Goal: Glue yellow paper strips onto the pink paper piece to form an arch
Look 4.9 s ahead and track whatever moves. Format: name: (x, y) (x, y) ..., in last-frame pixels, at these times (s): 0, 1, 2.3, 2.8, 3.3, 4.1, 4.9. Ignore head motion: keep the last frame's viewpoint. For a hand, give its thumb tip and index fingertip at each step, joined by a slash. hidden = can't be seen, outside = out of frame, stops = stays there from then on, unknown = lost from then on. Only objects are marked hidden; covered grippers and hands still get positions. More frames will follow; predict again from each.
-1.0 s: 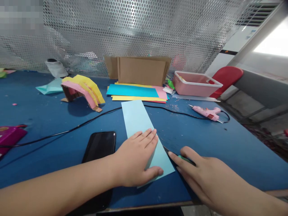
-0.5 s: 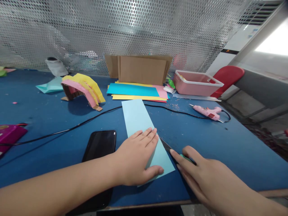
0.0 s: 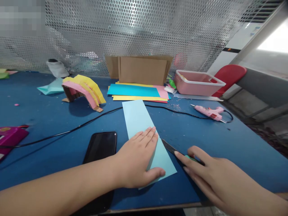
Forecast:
light blue folded paper: (146, 137) hidden (146, 137) (145, 137) (145, 136) (147, 139) (159, 159)
green-handled scissors: (187, 158) (177, 152) (177, 146) (174, 143) (174, 140) (178, 137) (193, 151)
right hand: (190, 168)/(174, 153) (181, 160)/(166, 148) (177, 154)/(166, 142) (172, 148)/(162, 138) (174, 147)/(164, 137) (182, 144)/(167, 136) (201, 155)/(179, 150)

